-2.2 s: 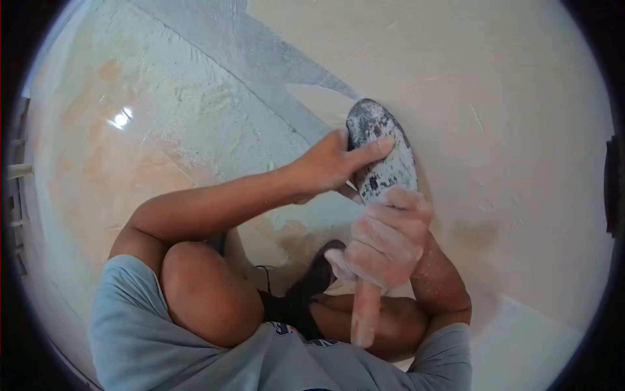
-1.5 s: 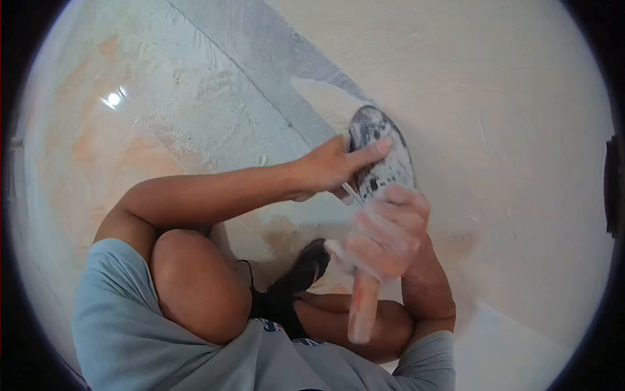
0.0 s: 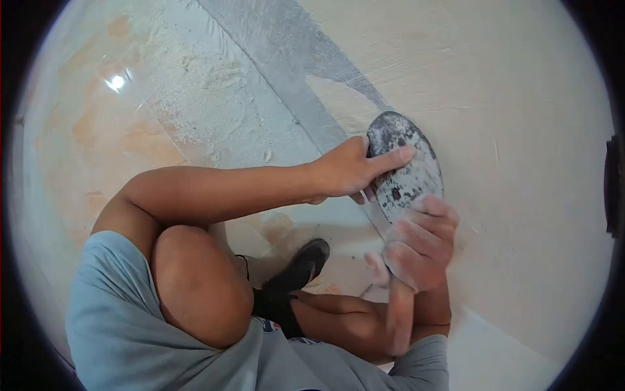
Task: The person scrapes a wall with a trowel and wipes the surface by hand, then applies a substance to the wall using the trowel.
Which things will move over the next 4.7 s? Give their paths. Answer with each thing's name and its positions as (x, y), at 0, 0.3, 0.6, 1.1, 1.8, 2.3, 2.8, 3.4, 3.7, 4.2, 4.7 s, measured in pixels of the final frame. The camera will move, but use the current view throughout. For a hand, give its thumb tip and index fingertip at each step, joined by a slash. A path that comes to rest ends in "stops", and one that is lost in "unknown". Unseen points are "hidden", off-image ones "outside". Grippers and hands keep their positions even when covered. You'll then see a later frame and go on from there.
oval metal trowel with wooden handle: (407, 180) (402, 175) (407, 175) (397, 169) (405, 183) (404, 181) (403, 182) (398, 180) (401, 181) (392, 170) (392, 169)
left hand: (414, 149)/(385, 178) (409, 145)/(387, 176) (408, 147)/(386, 175) (398, 140)/(372, 169) (403, 145)/(378, 171) (398, 141)/(375, 166) (390, 145)/(370, 169) (391, 145)/(364, 173) (391, 146)/(367, 168) (378, 136)/(356, 163) (388, 136)/(358, 161)
right hand: (374, 244)/(403, 253) (373, 239)/(399, 248) (374, 235)/(402, 248) (366, 229)/(393, 242) (348, 302)/(378, 279) (349, 277)/(392, 264) (346, 266)/(384, 263) (351, 263)/(383, 267) (356, 256)/(383, 260) (350, 246)/(365, 244) (381, 269)/(378, 246)

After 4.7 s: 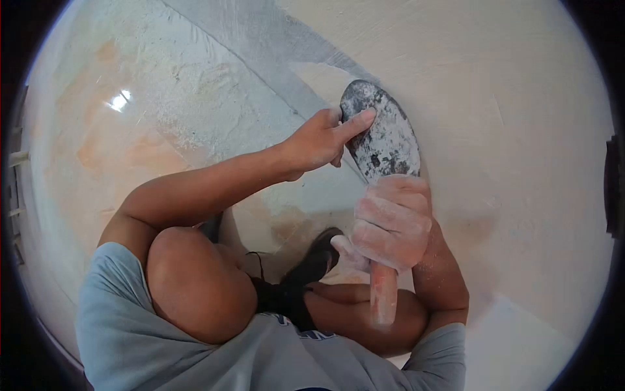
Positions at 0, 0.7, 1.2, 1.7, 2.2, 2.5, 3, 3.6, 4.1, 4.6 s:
oval metal trowel with wooden handle: (384, 146) (384, 148) (386, 154) (388, 155) (390, 154) (383, 147) (377, 140) (375, 138) (371, 131) (373, 126)
left hand: (376, 110)/(352, 142) (376, 110)/(359, 147) (379, 114)/(362, 148) (382, 110)/(362, 147) (383, 109)/(366, 148) (371, 106)/(355, 144) (363, 101)/(348, 137) (361, 97)/(349, 138) (357, 94)/(345, 137) (352, 89)/(343, 131)
right hand: (381, 258)/(372, 233) (331, 233)/(362, 240) (344, 243)/(370, 246) (343, 247)/(373, 246) (338, 247)/(362, 248) (346, 232)/(369, 238) (348, 218)/(377, 217) (345, 221)/(370, 216) (346, 210)/(367, 202) (342, 194)/(359, 195)

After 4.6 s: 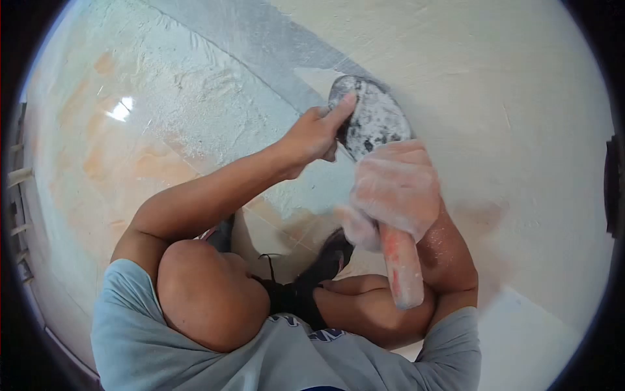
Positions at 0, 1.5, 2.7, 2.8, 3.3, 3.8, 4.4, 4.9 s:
oval metal trowel with wooden handle: (375, 132) (370, 131) (363, 132) (382, 149) (370, 131) (359, 124) (370, 134) (369, 134)
left hand: (353, 93)/(346, 136) (349, 97)/(352, 137) (346, 96)/(336, 136) (365, 106)/(349, 145) (353, 96)/(351, 133) (339, 92)/(332, 130) (345, 96)/(337, 135) (348, 93)/(334, 131)
right hand: (344, 204)/(360, 206) (337, 196)/(365, 199) (330, 209)/(352, 213) (346, 228)/(372, 233) (336, 207)/(361, 206) (323, 205)/(328, 192) (343, 207)/(361, 207) (332, 215)/(340, 208)

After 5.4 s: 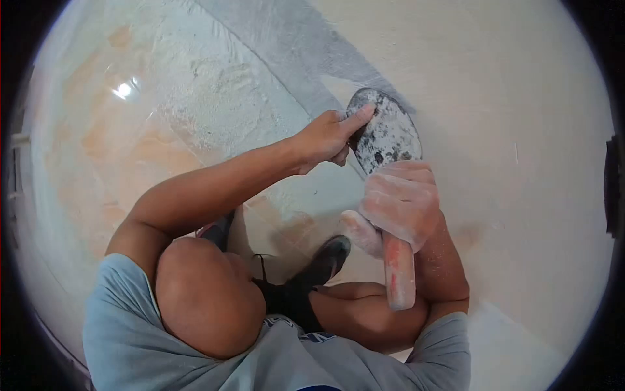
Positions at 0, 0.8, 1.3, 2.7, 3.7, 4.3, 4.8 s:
oval metal trowel with wooden handle: (387, 144) (363, 172) (364, 172) (354, 156) (355, 153) (363, 158) (345, 142)
left hand: (368, 107)/(359, 145) (342, 131)/(352, 141) (347, 123)/(362, 130) (352, 119)/(352, 135) (350, 113)/(357, 134) (361, 122)/(365, 146) (342, 113)/(350, 130)
right hand: (349, 209)/(379, 217) (385, 206)/(367, 176) (368, 168)/(375, 156) (360, 146)/(366, 144) (364, 137)/(366, 126) (378, 151)/(381, 119) (365, 131)/(354, 122)

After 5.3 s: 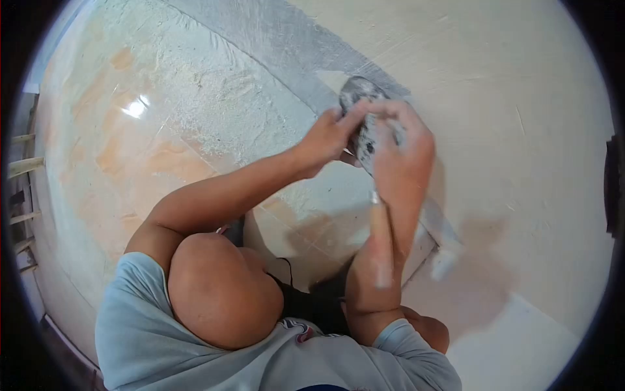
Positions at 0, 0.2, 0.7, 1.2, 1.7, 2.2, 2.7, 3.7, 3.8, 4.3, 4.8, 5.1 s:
oval metal trowel with wooden handle: (372, 138) (349, 125) (359, 122) (376, 131) (387, 137) (382, 138) (358, 132) (328, 110) (330, 112) (347, 121) (366, 132) (336, 116)
left hand: (363, 102)/(367, 127) (340, 91)/(349, 114) (352, 92)/(365, 119) (367, 97)/(376, 130) (381, 102)/(388, 134) (373, 103)/(380, 136) (350, 99)/(358, 129) (323, 87)/(335, 118) (322, 88)/(331, 120) (343, 94)/(348, 129) (359, 96)/(360, 137) (330, 90)/(338, 122)
right hand: (383, 121)/(374, 109) (363, 102)/(354, 95) (370, 104)/(360, 99) (383, 109)/(370, 98) (397, 120)/(384, 104) (392, 117)/(378, 104) (368, 108)/(356, 101) (337, 101)/(327, 95) (334, 100)/(323, 95) (357, 104)/(342, 100) (377, 115)/(363, 109) (346, 102)/(333, 97)

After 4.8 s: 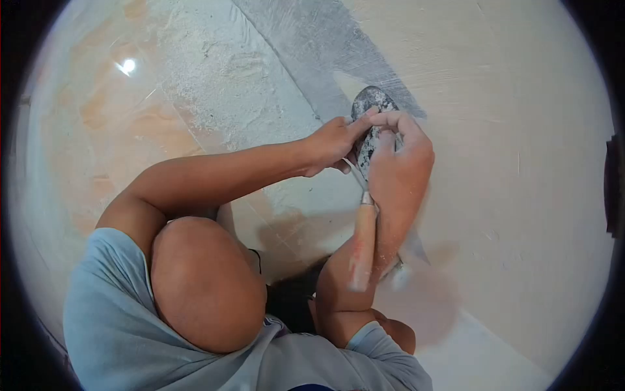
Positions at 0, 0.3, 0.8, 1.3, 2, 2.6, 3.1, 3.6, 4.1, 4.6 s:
oval metal trowel with wooden handle: (374, 145) (346, 121) (355, 126) (359, 128) (355, 127) (352, 124) (360, 132) (362, 137) (330, 113) (342, 114)
left hand: (375, 108)/(364, 147) (345, 94)/(342, 127) (354, 97)/(353, 133) (357, 103)/(356, 133) (362, 102)/(360, 134) (357, 100)/(358, 129) (361, 108)/(357, 139) (363, 106)/(354, 142) (330, 92)/(329, 123) (342, 92)/(339, 127)
right hand: (392, 131)/(380, 123) (362, 110)/(349, 102) (371, 117)/(358, 108) (374, 117)/(362, 112) (374, 123)/(361, 115) (374, 120)/(360, 115) (375, 128)/(364, 121) (379, 129)/(367, 121) (339, 108)/(330, 105) (357, 107)/(345, 102)

